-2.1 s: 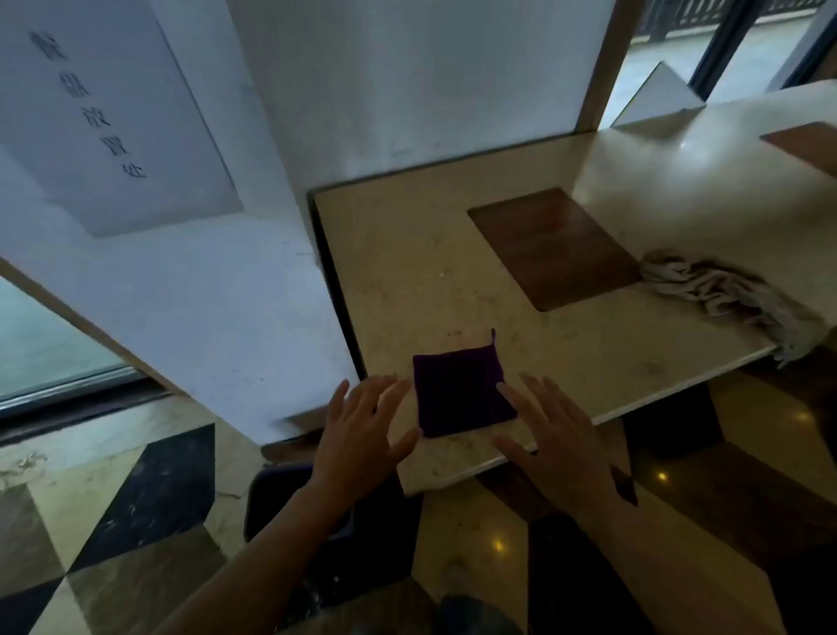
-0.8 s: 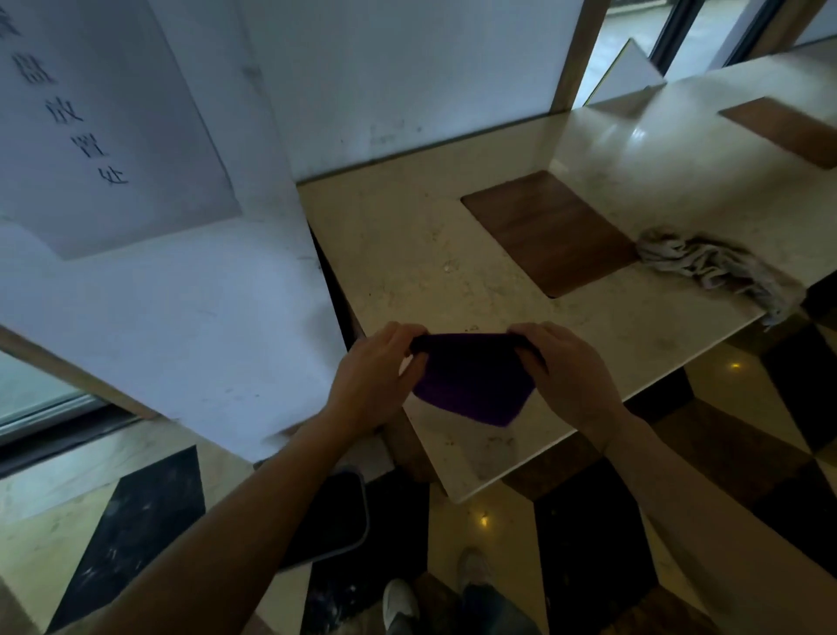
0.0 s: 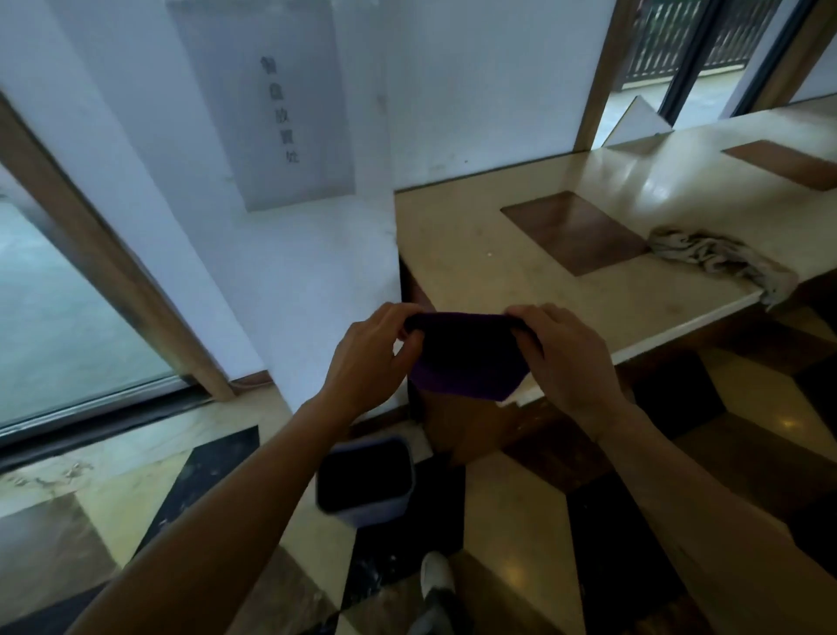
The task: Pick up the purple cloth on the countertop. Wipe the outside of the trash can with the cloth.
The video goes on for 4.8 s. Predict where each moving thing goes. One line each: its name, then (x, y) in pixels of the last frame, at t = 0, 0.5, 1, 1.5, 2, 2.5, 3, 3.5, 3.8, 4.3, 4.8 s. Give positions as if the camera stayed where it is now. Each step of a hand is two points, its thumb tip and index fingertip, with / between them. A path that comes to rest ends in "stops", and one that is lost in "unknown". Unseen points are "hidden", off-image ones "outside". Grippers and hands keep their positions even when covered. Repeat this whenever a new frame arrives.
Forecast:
purple cloth: (467, 354) (374, 457) (377, 515) (380, 549) (376, 567) (394, 562) (393, 559) (356, 559) (370, 546) (365, 543) (370, 567)
gray plastic trash can: (366, 479) (366, 479) (366, 479) (366, 479) (366, 479) (366, 492) (363, 534) (376, 561) stops
left hand: (414, 335)/(420, 319) (323, 440)/(328, 420) (349, 510)/(352, 495) (359, 536)/(364, 526) (372, 553)/(380, 547) (349, 518)/(347, 503) (349, 527)/(344, 531) (334, 554)/(340, 562) (334, 552)/(338, 561) (337, 556)/(339, 566) (343, 564)/(343, 575)
right hand: (515, 332)/(505, 315) (416, 430)/(410, 413) (398, 512)/(397, 500) (393, 553)/(398, 537) (372, 578)/(372, 544) (393, 565)/(393, 543) (389, 566)/(397, 548) (333, 581)/(346, 551) (357, 558)/(364, 541) (350, 554)/(356, 537) (353, 572)/(361, 554)

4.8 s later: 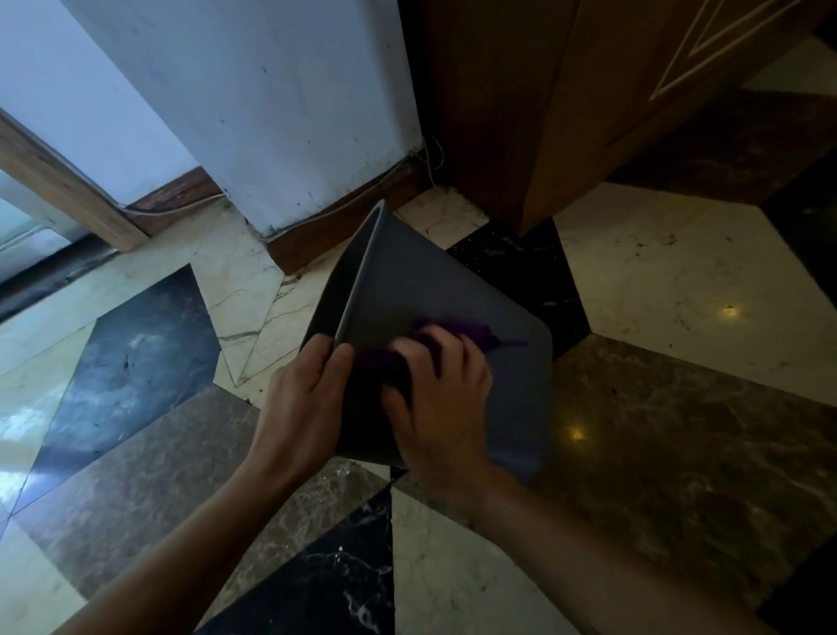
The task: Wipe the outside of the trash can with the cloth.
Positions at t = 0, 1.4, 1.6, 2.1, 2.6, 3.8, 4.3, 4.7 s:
purple cloth: (425, 356) (568, 335) (578, 333) (490, 281) (447, 274) (618, 339) (571, 383) (504, 381)
gray plastic trash can: (425, 347) (434, 315) (441, 309) (465, 315) (471, 322) (460, 329) (432, 356) (459, 355)
left hand: (345, 341)/(355, 372) (364, 229)/(380, 253) (379, 239)/(395, 264) (384, 271)/(419, 311) (375, 280)/(417, 322) (426, 165)/(420, 231) (378, 281)/(380, 274) (394, 327)/(397, 293)
right hand: (384, 369)/(394, 332) (560, 340)/(572, 323) (569, 336)/(585, 319) (467, 305)/(482, 261) (446, 285)/(445, 241) (616, 346)/(618, 307) (576, 387)/(568, 359) (478, 383)/(475, 334)

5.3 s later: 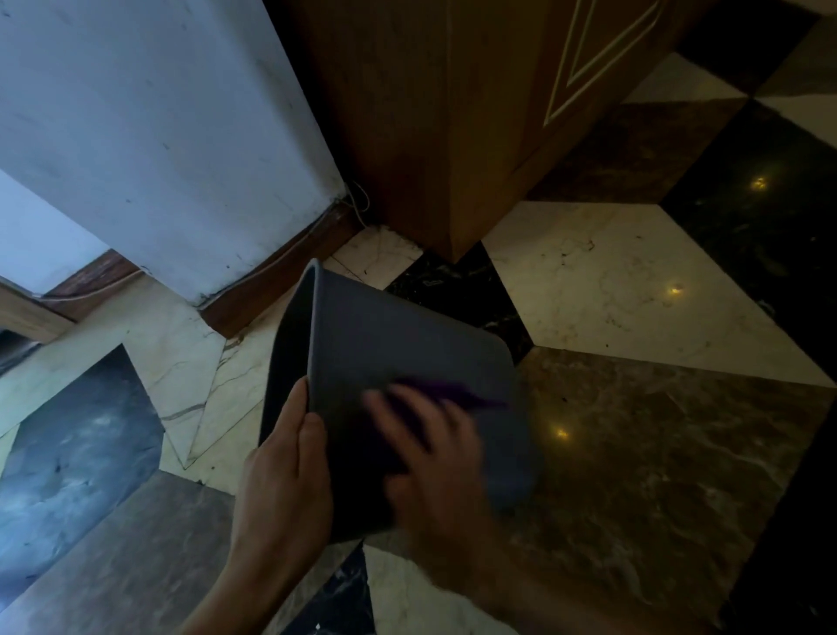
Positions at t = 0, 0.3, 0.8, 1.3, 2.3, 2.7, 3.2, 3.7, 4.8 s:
purple cloth: (418, 412) (450, 347) (475, 359) (522, 380) (362, 348) (485, 331) (532, 318) (532, 345) (377, 421)
gray plastic trash can: (392, 399) (391, 421) (389, 426) (392, 392) (446, 366) (425, 377) (415, 378) (407, 364) (421, 418)
left hand: (311, 408)/(329, 366) (293, 415)/(301, 378) (279, 433)/(296, 397) (365, 227)/(353, 271) (324, 370)/(349, 374) (333, 358)/(350, 377) (304, 353)/(324, 361) (320, 214)/(318, 247) (325, 374)/(356, 368)
right hand: (393, 462)/(378, 390) (466, 365)/(464, 313) (481, 369)/(481, 325) (524, 380)/(524, 347) (365, 370)/(348, 310) (457, 339)/(444, 291) (529, 326)/(528, 287) (546, 350)/(530, 319) (373, 427)/(359, 379)

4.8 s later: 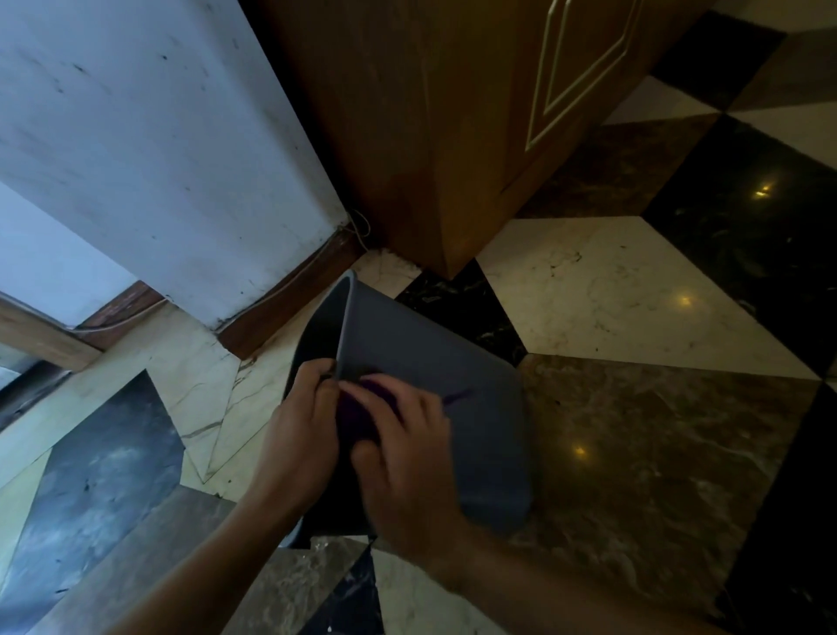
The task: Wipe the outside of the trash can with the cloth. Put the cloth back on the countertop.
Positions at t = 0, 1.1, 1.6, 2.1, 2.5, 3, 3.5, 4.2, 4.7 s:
purple cloth: (370, 412) (437, 301) (420, 304) (448, 290) outside hidden hidden hidden hidden
gray plastic trash can: (412, 412) (321, 336) (310, 329) (307, 329) (172, 227) stops
left hand: (325, 374)/(352, 368) (308, 325)/(317, 287) (304, 336)/(313, 301) (322, 343)/(321, 301) outside unknown
right hand: (366, 417)/(354, 378) (411, 246)/(425, 255) (403, 259)/(416, 267) (438, 238)/(434, 255) outside unknown

